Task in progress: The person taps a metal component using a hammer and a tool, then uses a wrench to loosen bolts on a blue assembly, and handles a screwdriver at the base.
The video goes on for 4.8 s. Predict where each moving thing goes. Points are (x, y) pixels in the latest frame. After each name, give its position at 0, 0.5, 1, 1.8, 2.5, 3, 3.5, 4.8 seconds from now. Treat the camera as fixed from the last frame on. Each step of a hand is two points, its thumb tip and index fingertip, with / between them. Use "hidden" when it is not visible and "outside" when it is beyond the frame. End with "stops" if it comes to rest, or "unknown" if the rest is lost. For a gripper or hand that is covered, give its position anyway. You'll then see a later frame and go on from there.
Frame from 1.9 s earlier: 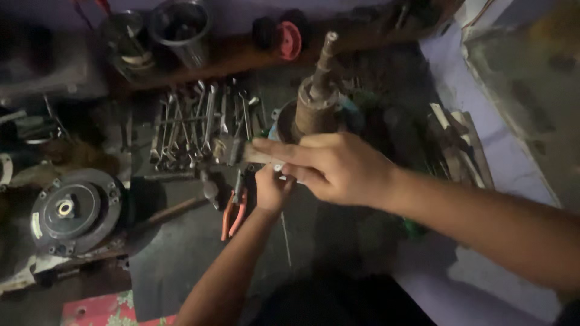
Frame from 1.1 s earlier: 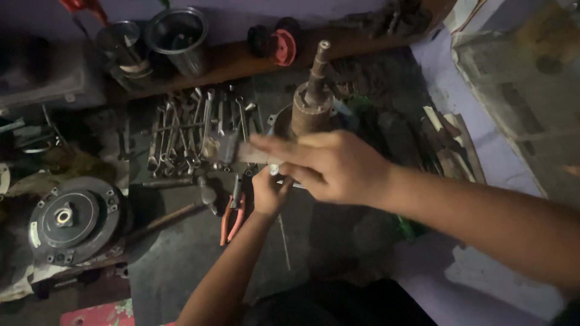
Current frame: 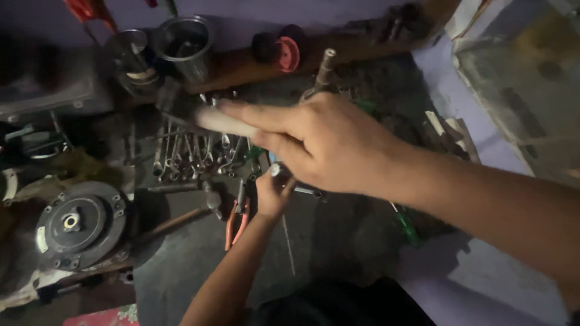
small hammer with pale wooden handle: (225, 122) (239, 124) (246, 142) (245, 145) (377, 135) (430, 150) (411, 169) (332, 184)
red-handled screwdriver with metal cap: (280, 173) (282, 175) (283, 174) (275, 176) (268, 177) (294, 178) (297, 175) hidden
left hand: (298, 176)/(291, 169) (300, 178)/(294, 173) (300, 177)/(294, 167) (299, 179)/(297, 173) (275, 181)/(272, 171) (305, 183)/(301, 173) (309, 181)/(305, 173) (304, 188)/(305, 179)
right hand: (275, 142)/(249, 113) (281, 144)/(253, 111) (262, 157)/(238, 128) (268, 164)/(241, 131) (375, 153)/(360, 127) (415, 167)/(402, 149) (387, 184)/(376, 162) (318, 195)/(299, 169)

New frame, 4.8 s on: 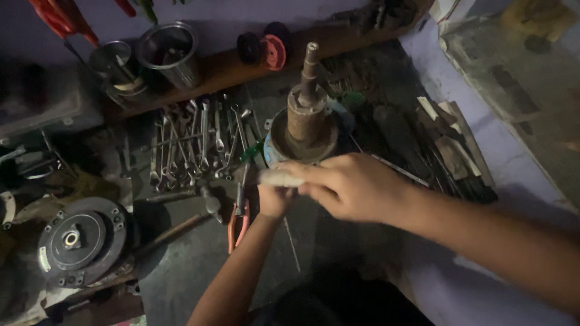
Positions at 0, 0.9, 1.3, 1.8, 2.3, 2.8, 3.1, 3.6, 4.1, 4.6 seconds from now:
small hammer with pale wooden handle: (283, 178) (377, 192) (393, 192) stops
red-handled screwdriver with metal cap: hidden (270, 183) (289, 191) (296, 194) stops
long silver ring wrench: (399, 169) (399, 169) (399, 165) (369, 187) (344, 199) (345, 181) (344, 158) (347, 196) (332, 207) (342, 161)
left hand: (294, 184)/(295, 175) (283, 187)/(276, 185) (301, 192)/(302, 189) (288, 128)/(265, 104) (330, 118)/(310, 85) (336, 71)/(323, 72) (329, 72)/(315, 66) (331, 73)/(318, 68) (326, 73)/(313, 65) (323, 71)/(311, 68)
right hand: (302, 191)/(280, 166) (384, 202)/(376, 188) (395, 173)/(397, 157) (360, 189)/(358, 189) (327, 194)/(327, 202) (329, 178)/(327, 187) (331, 159)/(334, 162) (327, 189)/(329, 196) (315, 192)/(312, 200) (327, 162)/(330, 162)

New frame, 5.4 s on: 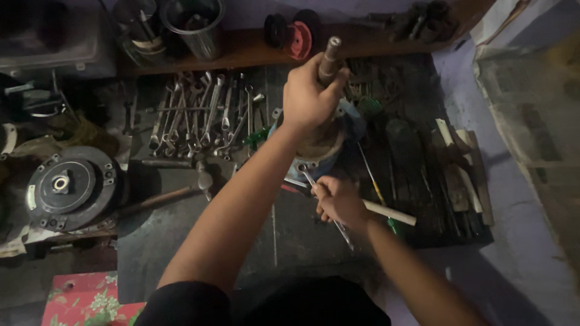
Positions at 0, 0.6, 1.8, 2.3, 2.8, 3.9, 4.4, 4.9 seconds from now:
long silver ring wrench: (326, 206) (350, 165) (339, 166) (332, 197) (350, 172) (344, 186) (351, 186) (336, 207)
left hand: (346, 70)/(336, 67) (347, 70)/(334, 71) (349, 91)/(338, 87) (350, 87)/(342, 84) (351, 87)/(335, 88) (350, 88)/(335, 85) (349, 86)/(338, 83) (351, 91)/(340, 87)
right hand: (314, 186)/(312, 194) (328, 167)/(333, 170) (328, 170)/(333, 174) (315, 186)/(318, 192) (327, 172)/(329, 178) (318, 175)/(319, 184) (325, 177)/(327, 181) (313, 178)/(312, 189)

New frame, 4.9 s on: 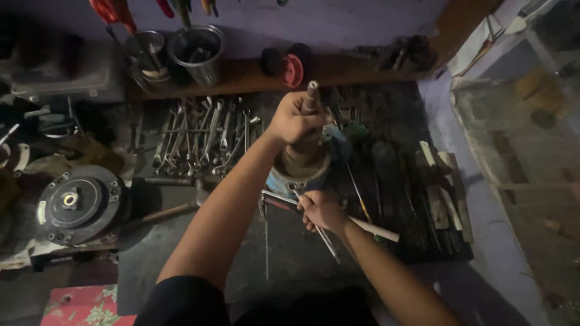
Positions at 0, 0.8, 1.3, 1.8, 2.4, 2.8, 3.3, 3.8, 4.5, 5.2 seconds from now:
long silver ring wrench: (316, 225) (329, 206) (329, 204) (326, 185) (360, 190) (383, 193) stops
right hand: (299, 197)/(299, 208) (304, 193)/(311, 194) (306, 192)/(305, 193) (307, 183)/(317, 184) (351, 169)/(356, 161) (288, 191)/(299, 185) (290, 187)/(296, 195) (285, 190)/(302, 199) (286, 191)/(302, 201) (288, 192)/(293, 192)

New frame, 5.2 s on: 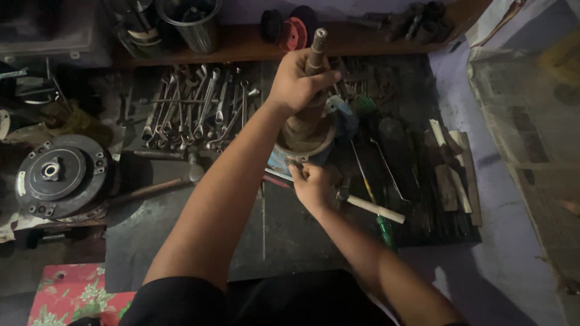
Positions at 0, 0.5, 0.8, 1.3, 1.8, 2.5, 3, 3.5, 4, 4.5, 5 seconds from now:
left hand: (337, 76)/(322, 77) (337, 77)/(325, 78) (337, 78)/(324, 78) (338, 77)/(325, 77) (338, 79)/(325, 78) (336, 78)/(325, 78) (338, 78)/(324, 77) (334, 76)/(328, 62) (322, 99)/(300, 60) (293, 172)/(290, 163) (298, 164)/(286, 163)
right hand: (289, 166)/(294, 167) (290, 167)/(294, 168) (294, 165)/(297, 172) (292, 166)/(300, 178) (288, 166)/(301, 176) (290, 167)/(293, 169) (291, 167)/(300, 173) (326, 99)/(347, 56) (288, 13)/(295, 30) (290, 23)/(294, 41) (286, 19)/(292, 40)

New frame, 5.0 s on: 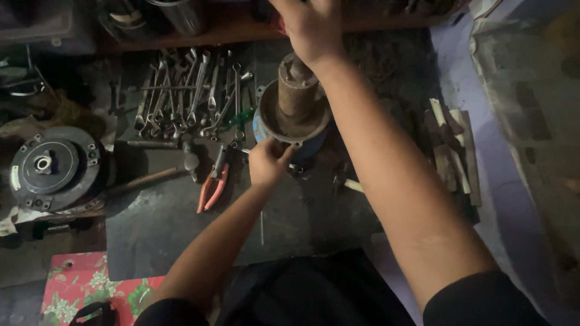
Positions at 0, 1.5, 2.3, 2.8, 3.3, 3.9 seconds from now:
left hand: (292, 148)/(281, 147) (292, 149)/(284, 143) (292, 147)/(280, 141) (244, 147)/(239, 146) (253, 119)/(245, 106) (281, 88)/(275, 80)
right hand: outside/(281, 14) outside/(296, 13) outside/(274, 2) outside/(287, 17) outside/(282, 9) outside/(294, 10)

